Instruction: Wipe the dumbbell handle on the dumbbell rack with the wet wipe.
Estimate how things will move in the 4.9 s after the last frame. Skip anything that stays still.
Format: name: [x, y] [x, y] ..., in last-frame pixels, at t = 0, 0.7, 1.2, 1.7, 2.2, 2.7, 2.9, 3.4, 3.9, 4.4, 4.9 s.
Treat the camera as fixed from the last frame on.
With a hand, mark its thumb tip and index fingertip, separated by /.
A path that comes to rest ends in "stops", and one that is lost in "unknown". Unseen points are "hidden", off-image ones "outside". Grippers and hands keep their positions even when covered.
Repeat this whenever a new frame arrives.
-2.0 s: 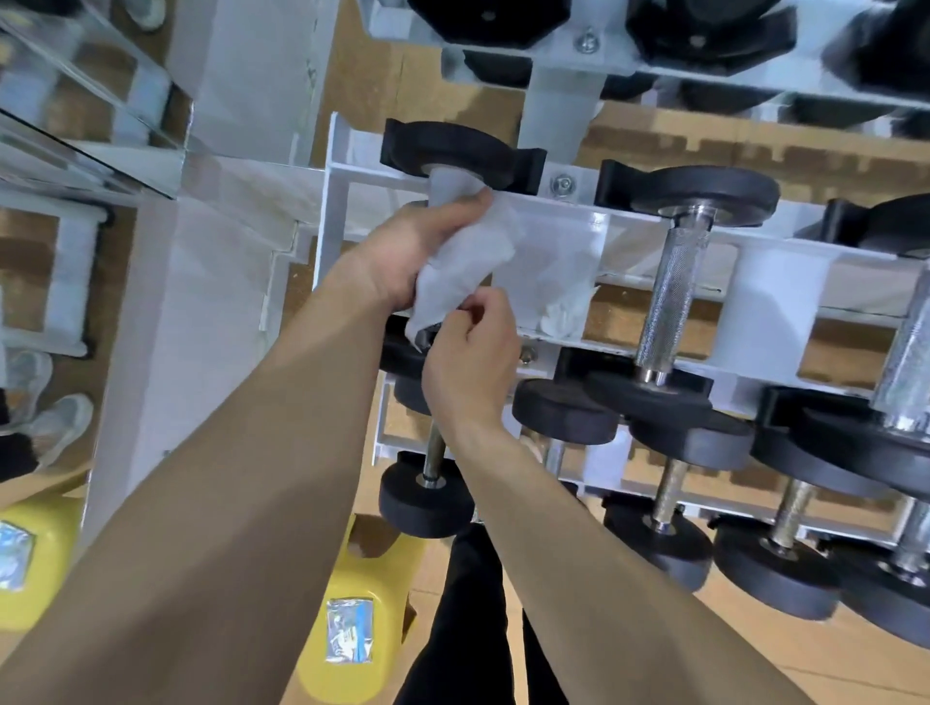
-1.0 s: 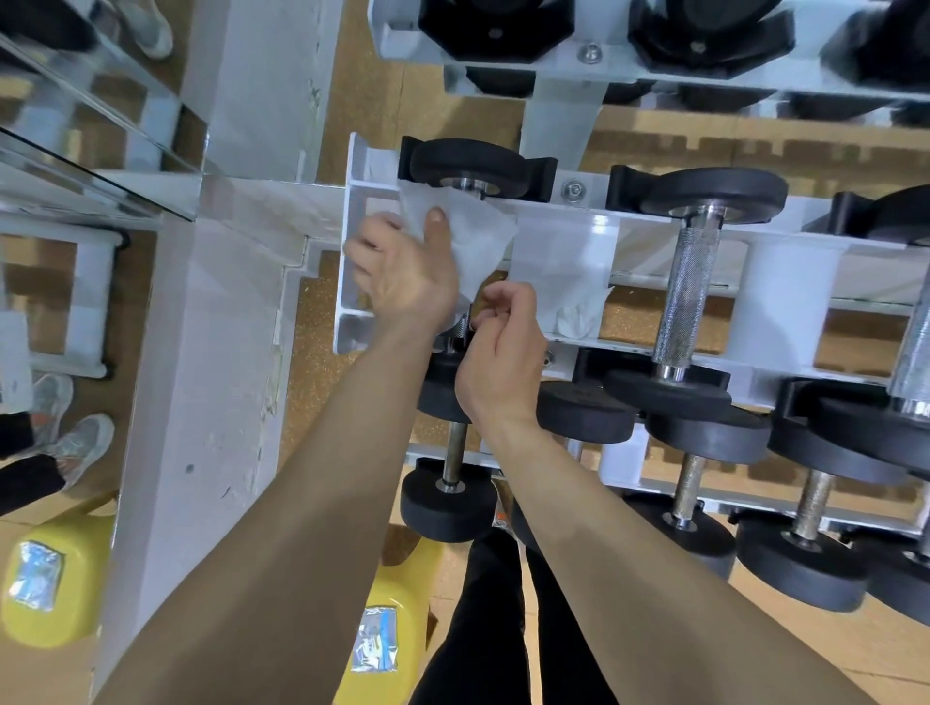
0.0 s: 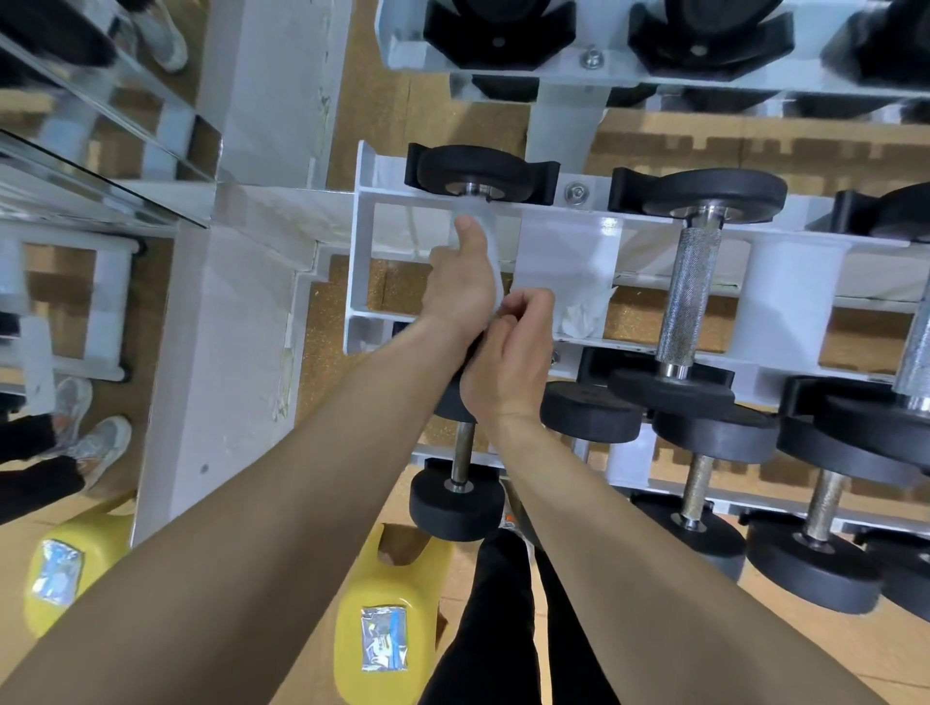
white wet wipe: [481, 240] [479, 246] [477, 229] [479, 214] [474, 269] [462, 298] [467, 327] [460, 302] [459, 266] [458, 260] [469, 253]
left hand: [460, 216]/[455, 250] [449, 226]/[459, 264] [471, 213]/[490, 232] [456, 221]/[467, 234] [474, 261]/[464, 278] [433, 285]/[458, 270] [424, 244]/[479, 266] [402, 288]/[406, 266] [427, 292]/[400, 262] [390, 275]/[403, 277] [391, 271]/[411, 280]
right hand: [511, 320]/[501, 309] [512, 326]/[502, 312] [519, 321]/[510, 314] [507, 322]/[507, 314] [524, 324]/[510, 314] [521, 266]/[492, 262] [454, 282]/[466, 288] [484, 288]/[464, 264] [519, 263]/[525, 227] [426, 214]/[433, 227] [418, 281]/[437, 296]

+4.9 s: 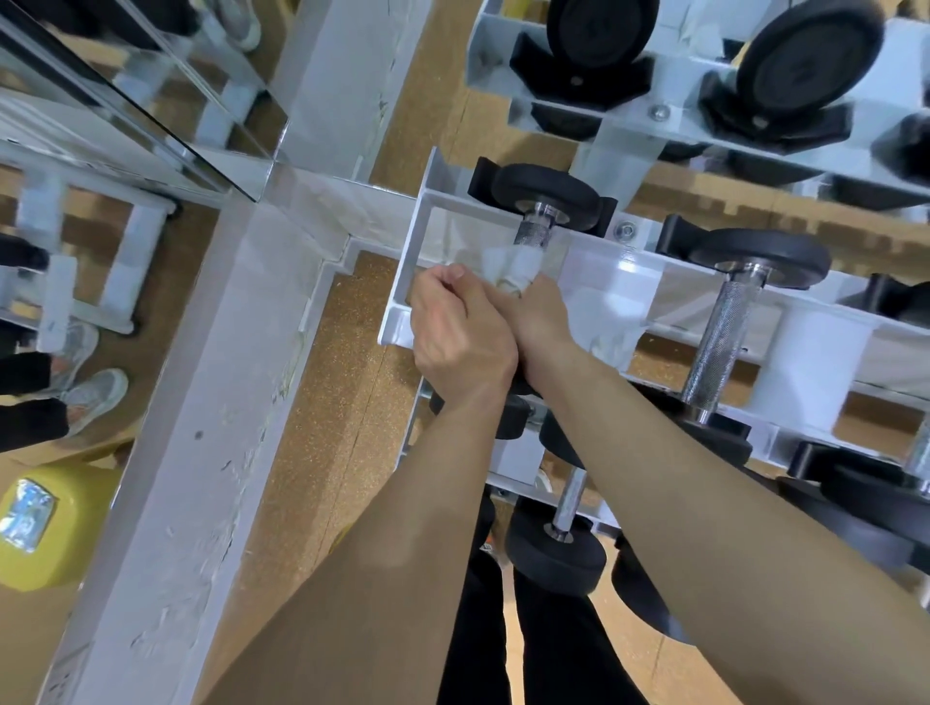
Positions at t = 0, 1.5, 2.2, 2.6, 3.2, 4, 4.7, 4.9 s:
white wet wipe: [520, 267] [513, 308] [520, 287] [516, 262] [539, 278] [528, 288] [518, 298] [519, 267]
left hand: [447, 270]/[462, 283] [483, 275]/[488, 262] [478, 261]/[486, 254] [449, 217]/[451, 207] [580, 240]/[564, 243] [548, 217]/[537, 266] [522, 233]/[524, 287] [502, 191]/[536, 250]
right hand: [466, 285]/[481, 302] [536, 303]/[542, 299] [566, 276]/[559, 268] [557, 288]/[591, 263] [536, 329]/[533, 317] [547, 331]/[539, 322] stops

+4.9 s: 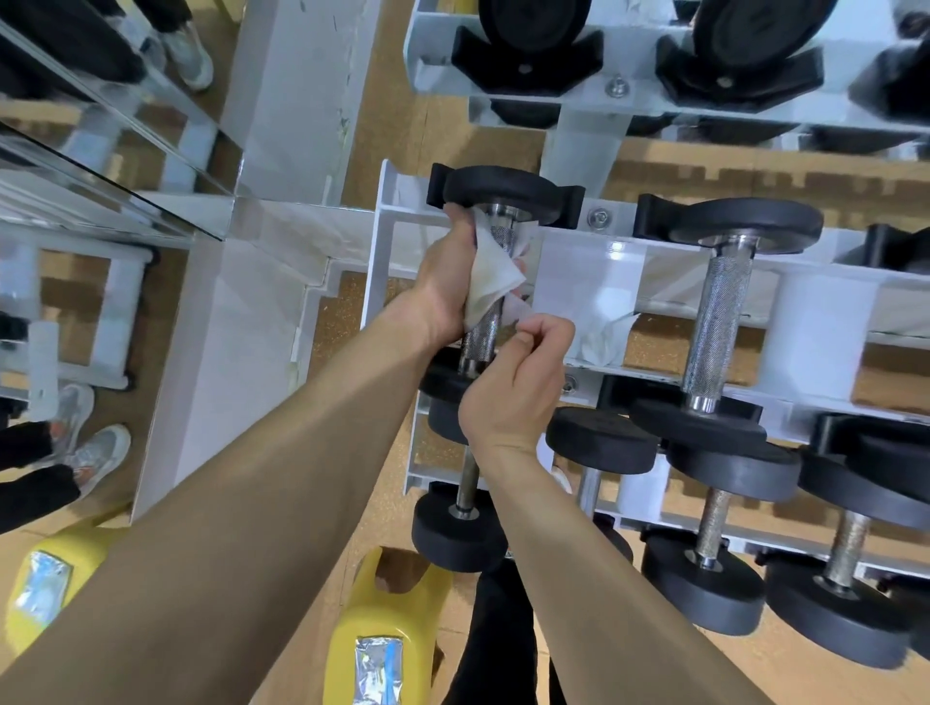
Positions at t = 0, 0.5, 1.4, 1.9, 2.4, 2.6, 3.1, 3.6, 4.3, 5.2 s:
white wet wipe: [491, 272] [484, 318] [484, 333] [479, 326] [493, 326] [485, 316] [477, 294] [460, 262] [475, 286] [483, 305]
left hand: [459, 196]/[506, 251] [465, 255]/[480, 313] [465, 303]/[479, 302] [449, 333]/[471, 273] [446, 303]/[435, 283] [439, 242]/[423, 232] [390, 296]/[403, 285] [398, 298]/[423, 305] [401, 300]/[427, 305] [448, 286]/[453, 297]
right hand: [529, 340]/[517, 332] [527, 339]/[517, 332] [527, 338]/[517, 333] [506, 279]/[482, 314] [569, 231]/[556, 254] [573, 274]/[563, 293] [507, 301]/[538, 274] [442, 262]/[457, 272] [440, 312]/[464, 322] [455, 316]/[479, 306]

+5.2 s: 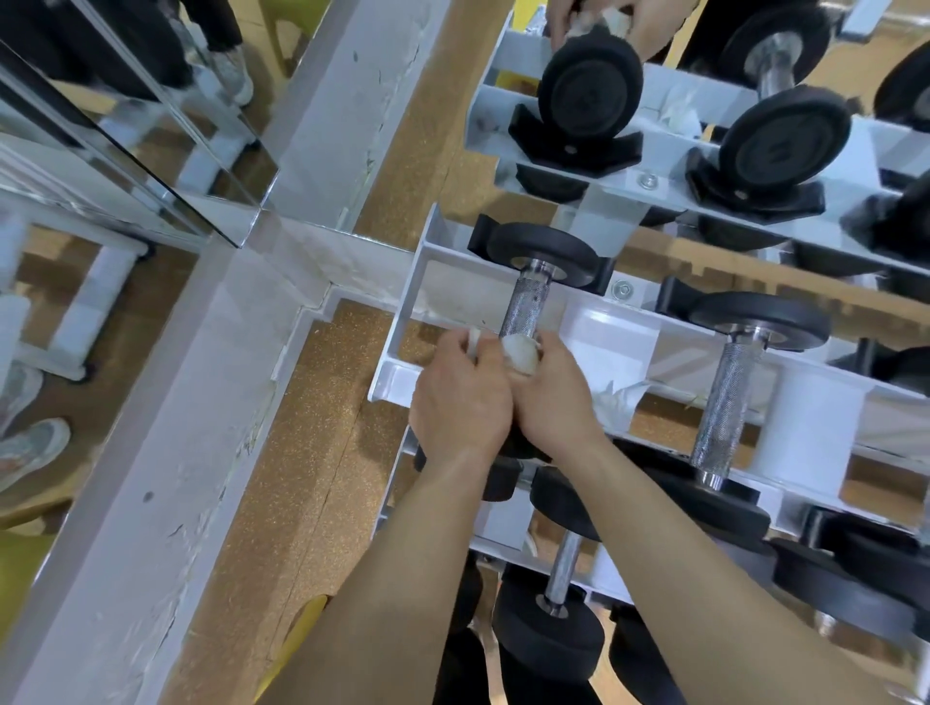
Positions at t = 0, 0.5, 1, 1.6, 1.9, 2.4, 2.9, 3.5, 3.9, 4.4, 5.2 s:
white wet wipe: [514, 350] [517, 361] [506, 349] [516, 332] [511, 320] [519, 319] [519, 342] [551, 330] [534, 350] [524, 328] [504, 362]
left hand: [485, 328]/[484, 338] [471, 313]/[451, 342] [478, 296]/[466, 303] [484, 276]/[470, 280] [480, 275]/[468, 284] [477, 282]/[470, 272] [504, 281]/[485, 294] [547, 323]/[495, 306] [588, 313]/[565, 327] [552, 352]/[529, 357] [477, 364]/[483, 375]
right hand: [485, 357]/[508, 352] [564, 327]/[558, 356] [539, 329]/[552, 338] [569, 315]/[567, 327] [563, 320]/[562, 306] [569, 286]/[571, 301] [572, 349]/[566, 352] [597, 341]/[613, 326] [569, 374]/[565, 361] [574, 372]/[567, 361] [578, 368]/[562, 361]

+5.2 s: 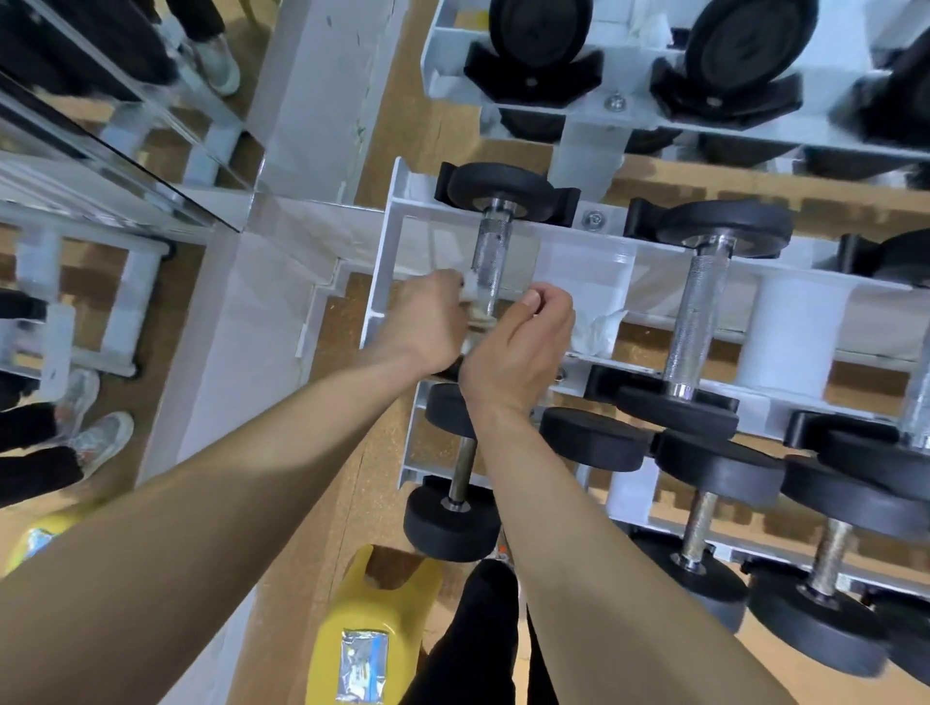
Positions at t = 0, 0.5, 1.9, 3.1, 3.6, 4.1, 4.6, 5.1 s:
white wet wipe: [474, 302] [603, 378] [676, 283] [690, 299] [676, 301] [733, 326] [719, 286] [713, 321]
left hand: [451, 308]/[454, 316] [606, 352]/[619, 330] [635, 310]/[619, 307] [633, 309]/[635, 318] [644, 303]/[637, 319] [657, 309]/[645, 301] [761, 294]/[734, 306] [759, 291]/[741, 308]
right hand: [539, 299]/[528, 295] [656, 310]/[640, 349] [656, 263]/[661, 282] [645, 323]/[646, 332] [650, 304]/[639, 311] [743, 293]/[746, 288] [775, 322]/[763, 312] [792, 328]/[771, 322]

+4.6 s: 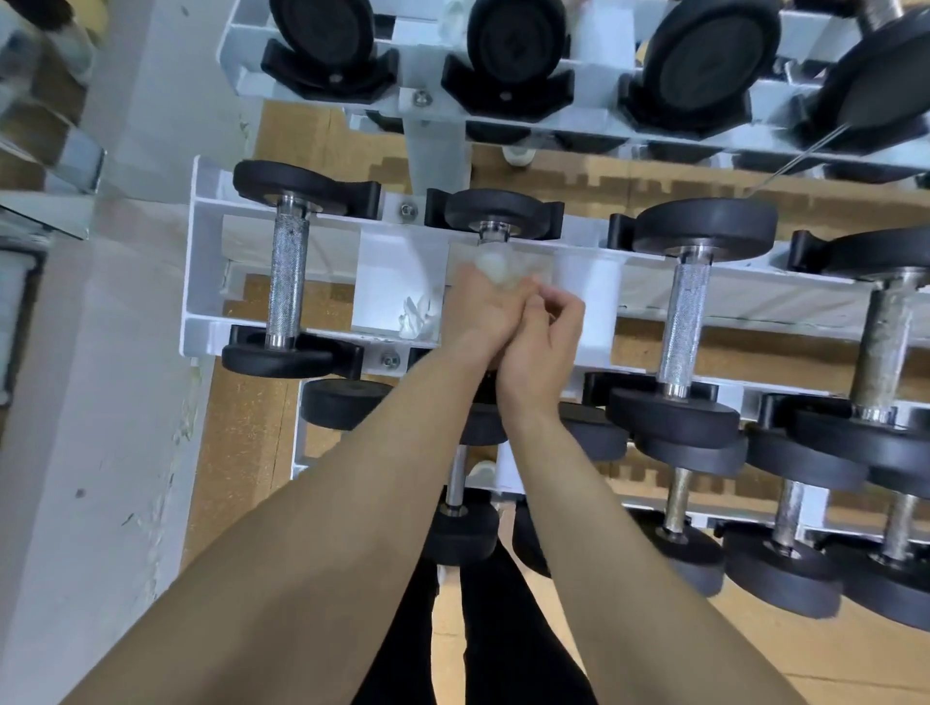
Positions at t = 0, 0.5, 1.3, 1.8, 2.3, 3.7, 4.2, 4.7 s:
white wet wipe: [501, 267] [504, 299] [501, 288] [495, 288] [500, 302] [421, 222] [506, 292] [505, 283]
left hand: [535, 272]/[517, 285] [536, 269]/[528, 286] [527, 237]/[532, 260] [537, 297]/[508, 306] [531, 265]/[519, 276] [393, 255]/[403, 218] [475, 295]/[506, 282] [491, 267]/[468, 266]
right hand: [537, 297]/[532, 288] [553, 301]/[546, 296] [540, 301]/[534, 299] [546, 300]/[535, 301] [544, 298]/[536, 298] [539, 296]/[529, 300] [511, 311]/[515, 305] [533, 299]/[516, 314]

